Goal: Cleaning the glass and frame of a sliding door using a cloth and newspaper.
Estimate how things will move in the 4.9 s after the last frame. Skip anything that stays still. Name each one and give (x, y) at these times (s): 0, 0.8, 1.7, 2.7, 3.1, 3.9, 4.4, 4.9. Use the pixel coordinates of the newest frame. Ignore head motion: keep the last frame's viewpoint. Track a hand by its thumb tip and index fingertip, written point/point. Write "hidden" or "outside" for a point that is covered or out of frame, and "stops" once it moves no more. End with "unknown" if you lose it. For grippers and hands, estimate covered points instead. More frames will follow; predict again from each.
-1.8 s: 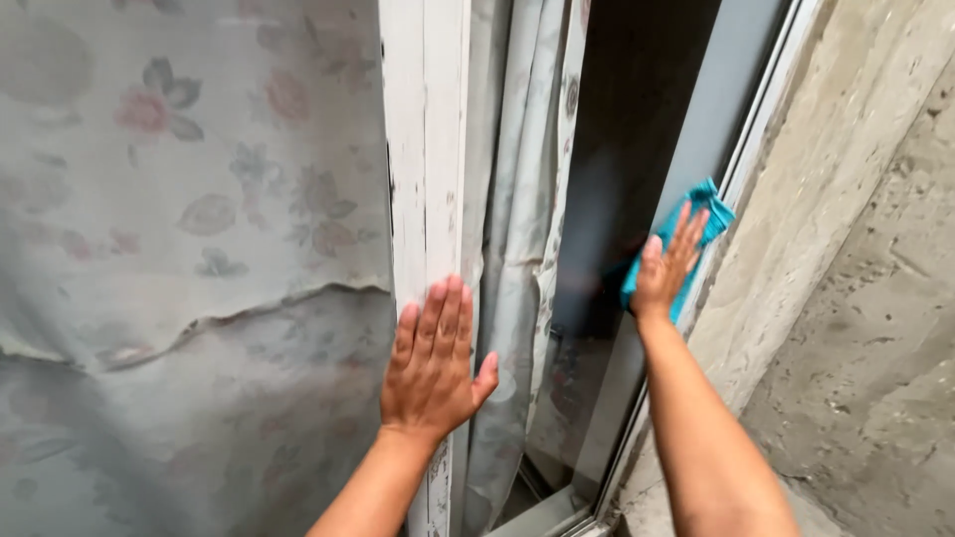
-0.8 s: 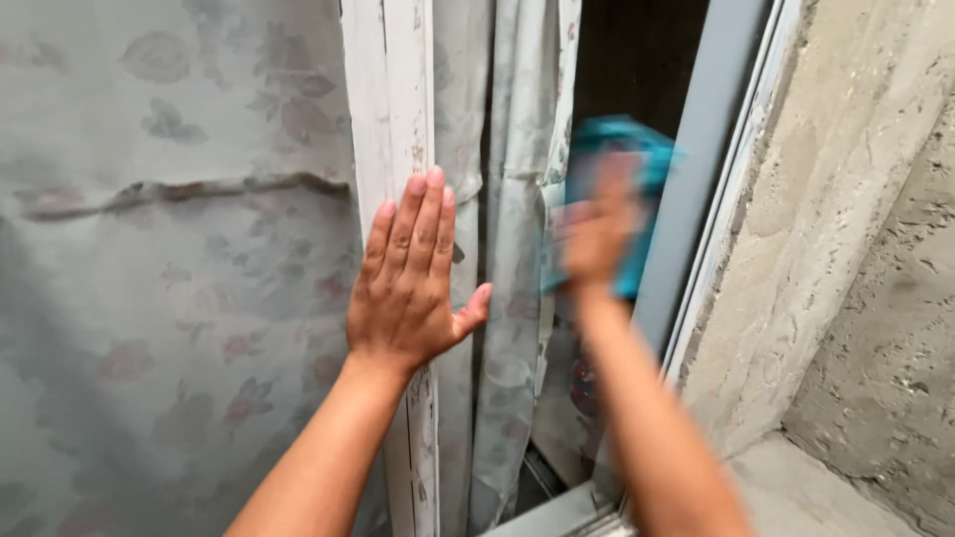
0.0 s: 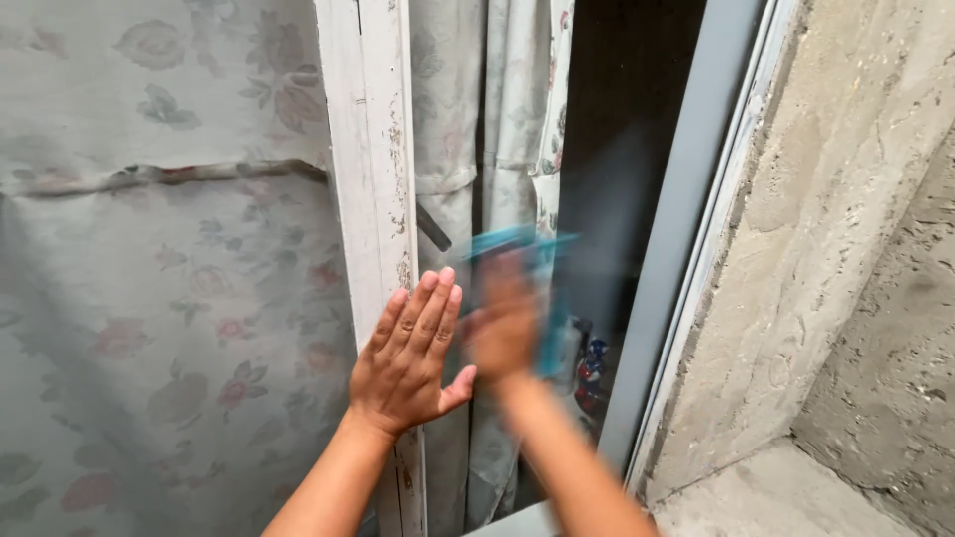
teal cleaning cloth: (516, 295) (494, 363) (483, 427) (492, 471) (625, 363) (528, 377) outside (496, 487)
left hand: (472, 359)/(453, 286) (474, 397)/(455, 333) (470, 439)/(463, 386) (468, 472)/(466, 419) (456, 474)/(453, 421) (455, 480)/(449, 425) (457, 487)/(450, 426) (446, 477)/(443, 425)
right hand: (479, 307)/(491, 263) (455, 369)/(464, 337) (435, 443)/(448, 404) (437, 511)/(442, 458) (618, 364)/(647, 338) (522, 371)/(557, 350) (521, 513)/(545, 514) (486, 499)/(517, 467)

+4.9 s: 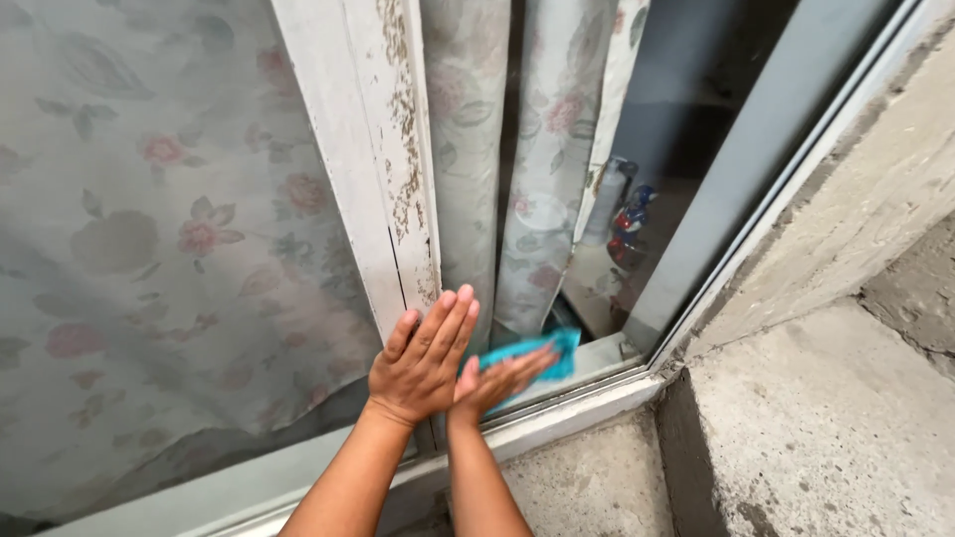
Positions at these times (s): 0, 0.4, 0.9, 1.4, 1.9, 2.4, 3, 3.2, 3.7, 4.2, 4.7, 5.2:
teal cleaning cloth: (525, 359) (621, 359) (500, 412) (535, 333) (632, 301) (505, 359) (426, 359) (437, 368) (424, 258) hidden hidden hidden
left hand: (470, 352)/(471, 297) (467, 345)/(471, 292) (472, 346)/(476, 292) (482, 358)/(473, 296) (477, 354)/(467, 292) (473, 375)/(464, 313) (404, 457)/(373, 416) (391, 457)/(360, 415) (326, 390)/(296, 298) unknown
right hand: (513, 371)/(551, 342) (652, 348)/(639, 334) (511, 395)/(535, 396) (520, 337)/(566, 312) (624, 289)/(671, 275) (478, 372)/(474, 341) (374, 381)/(370, 347) (391, 387)/(388, 354) (373, 263)/(364, 220) unknown

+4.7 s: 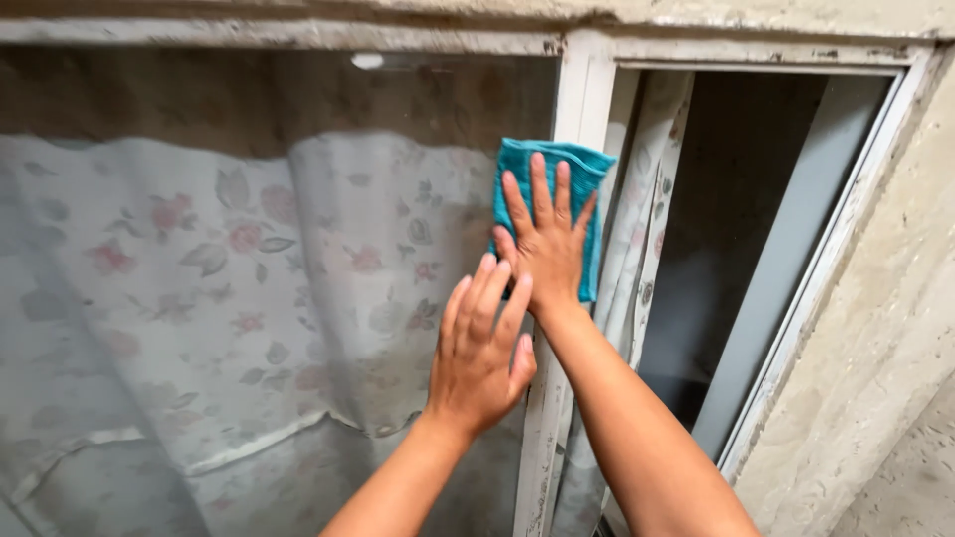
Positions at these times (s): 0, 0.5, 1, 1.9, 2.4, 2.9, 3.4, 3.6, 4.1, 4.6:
teal cleaning cloth: (549, 216) (493, 130) (489, 119) outside outside outside (307, 123) (437, 130) (460, 211) (269, 221)
left hand: (526, 336)/(524, 277) (527, 158)/(526, 102) (524, 133)/(538, 68) (6, 164)/outside outside outside (383, 135)/(299, 54) (500, 148)/(456, 68) (499, 216)/(501, 173) (323, 227)/(296, 177)
right hand: (496, 227)/(505, 175) (577, 146)/(557, 117) (487, 189)/(503, 153) (106, 250)/(75, 193) (6, 276)/outside (31, 291)/outside (402, 218)/(397, 205) (476, 221)/(474, 211) (461, 239)/(457, 231) (293, 297)/(284, 284)

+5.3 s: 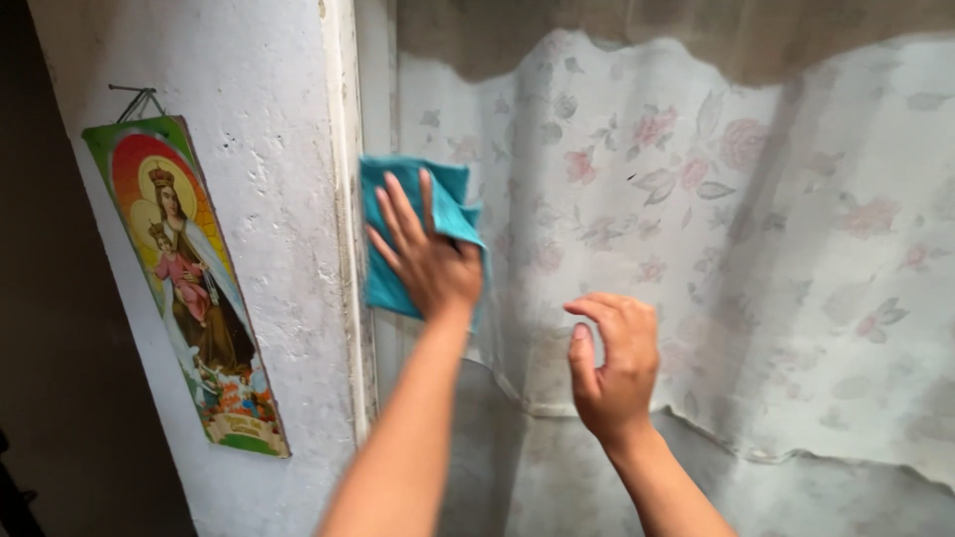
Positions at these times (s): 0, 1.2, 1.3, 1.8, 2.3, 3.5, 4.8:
teal cleaning cloth: (422, 239) (613, 231) (805, 282) (754, 296) outside (441, 326) (880, 503)
left hand: (465, 223)/(426, 170) (598, 309)/(570, 241) (623, 317)/(598, 249) (900, 422)/(891, 333) (776, 445)/(758, 375) (443, 399)/(428, 347) outside/(659, 472)
right hand: (583, 326)/(575, 307) (566, 272)/(574, 214) (706, 291)/(759, 222) (684, 319)/(696, 257) outside (403, 335)/(393, 293) (805, 482)/(846, 442)

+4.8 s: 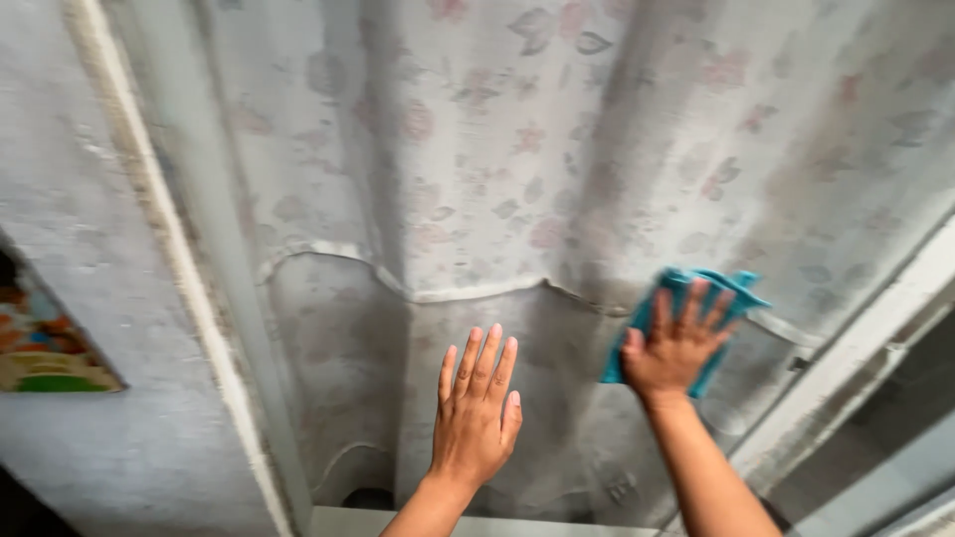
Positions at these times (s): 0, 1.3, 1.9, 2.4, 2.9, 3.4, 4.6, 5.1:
teal cleaning cloth: (682, 331) (439, 337) (768, 375) (766, 392) (594, 344) (361, 322) (555, 403) (705, 436)
left hand: (514, 395)/(510, 340) (451, 406)/(440, 353) (658, 447)/(664, 397) (653, 464)/(653, 412) (539, 424)/(528, 375) (351, 390)/(324, 349) (514, 485)/(522, 439) (618, 513)/(627, 468)
right hand: (631, 326)/(662, 287) (396, 344)/(392, 310) (720, 369)/(765, 341) (724, 380)/(768, 355) (544, 340)/(574, 304) (317, 324)/(317, 286) (524, 397)/(548, 374) (677, 427)/(726, 411)

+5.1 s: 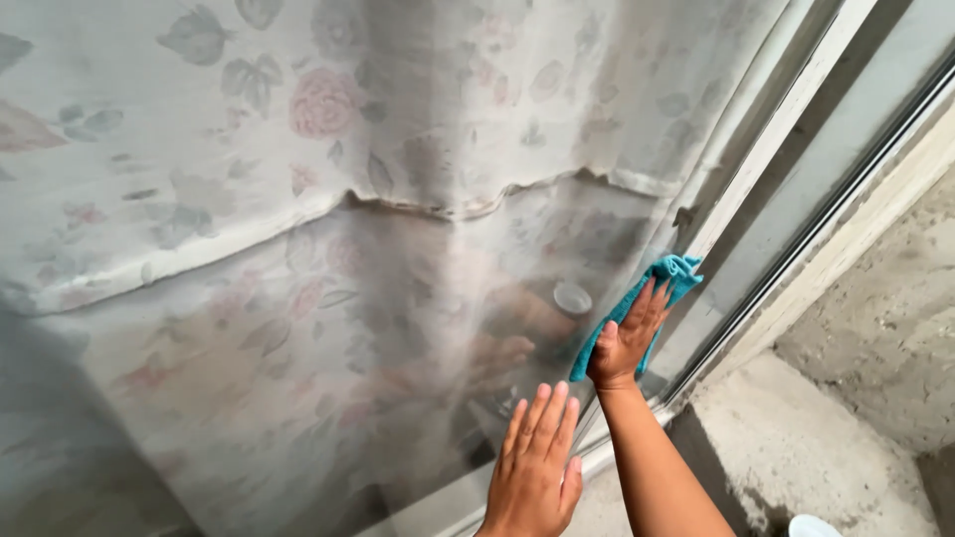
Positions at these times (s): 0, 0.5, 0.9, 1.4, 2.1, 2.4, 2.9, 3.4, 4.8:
teal cleaning cloth: (636, 316) (504, 355) (70, 475) outside outside (345, 445) (584, 370) (612, 319) (525, 465)
left hand: (579, 456)/(573, 397) (463, 509)/(463, 451) outside outside outside outside (475, 536)/(488, 483) (512, 505)/(514, 448) outside/(484, 511)
right hand: (603, 319)/(648, 278) (466, 363)/(501, 317) outside outside outside (293, 461)/(324, 402) (572, 368)/(609, 341) (606, 311)/(646, 282) (550, 449)/(560, 445)

